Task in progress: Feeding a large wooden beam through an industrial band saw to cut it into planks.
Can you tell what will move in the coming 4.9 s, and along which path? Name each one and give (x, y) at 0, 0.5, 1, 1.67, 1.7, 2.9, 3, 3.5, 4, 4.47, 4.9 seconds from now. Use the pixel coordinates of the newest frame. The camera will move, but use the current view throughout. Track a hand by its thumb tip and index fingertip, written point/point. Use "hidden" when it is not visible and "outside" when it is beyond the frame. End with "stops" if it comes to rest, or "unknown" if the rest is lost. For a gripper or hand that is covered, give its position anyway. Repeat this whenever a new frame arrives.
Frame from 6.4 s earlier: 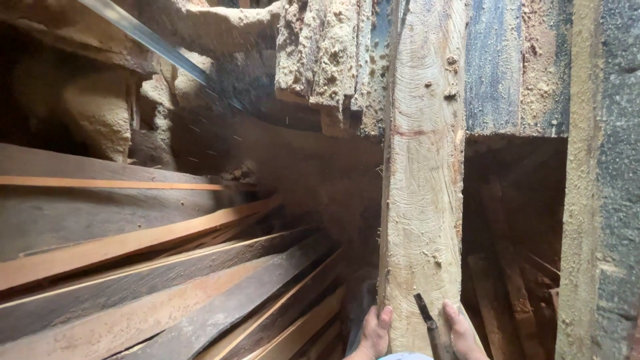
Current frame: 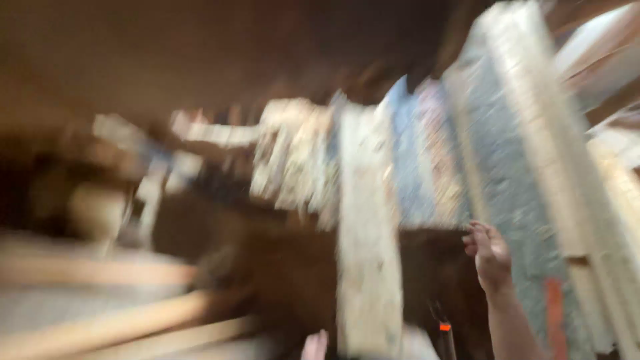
large pale wooden beam: (368, 215) (368, 215) (360, 216) (356, 208) (356, 207) (361, 191) (362, 190) (350, 177) (346, 192) (344, 172) (345, 163)
left hand: (325, 345)/(324, 330) outside (347, 312)/(344, 316) (346, 308)/(340, 313) (345, 307)/(340, 311) (346, 256)/(344, 267) (347, 252)/(344, 264) (347, 276)/(332, 263) (328, 285)/(329, 266) (329, 274)/(329, 257) (324, 257)/(328, 238)
right hand: (478, 228)/(472, 223) (402, 331)/(408, 322) (384, 309)/(386, 311) (382, 302)/(385, 307) (382, 301)/(385, 306) (383, 256)/(387, 269) (382, 250)/(386, 264) (370, 261)/(374, 250) (373, 262)/(372, 255) (373, 252)/(375, 247) (372, 234)/(372, 227)

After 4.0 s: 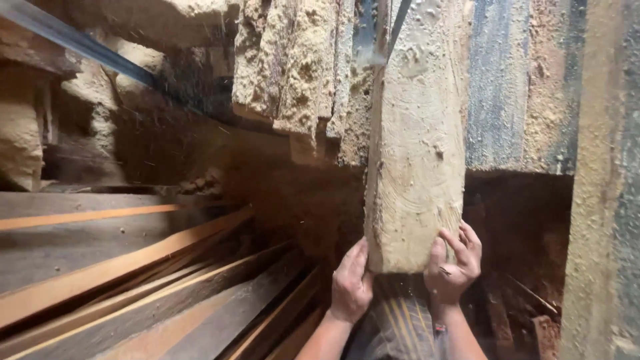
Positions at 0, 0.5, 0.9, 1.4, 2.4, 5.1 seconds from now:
large pale wooden beam: (420, 120) (418, 74) (420, 55) (439, 43) (448, 39) outside
left hand: (363, 268)/(366, 243) (363, 249)/(368, 227) (357, 224)/(367, 196) (370, 192)/(379, 166) (375, 210)/(364, 190) (433, 232)/(424, 223)
right hand: (442, 240)/(442, 230) (441, 222)/(446, 214) (442, 193)/(444, 182) (454, 156)/(464, 146) (475, 89)/(478, 82) outside

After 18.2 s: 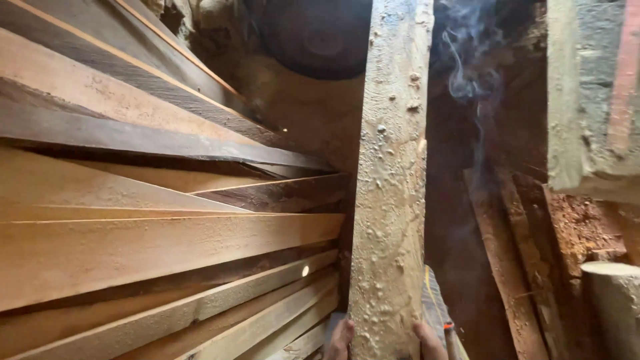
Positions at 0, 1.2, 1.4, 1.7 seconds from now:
large pale wooden beam: (392, 165) (394, 114) (395, 103) (395, 95)
left hand: (351, 321)/(353, 320) (358, 265)/(354, 280) (358, 257)/(359, 269) (359, 227)/(358, 241)

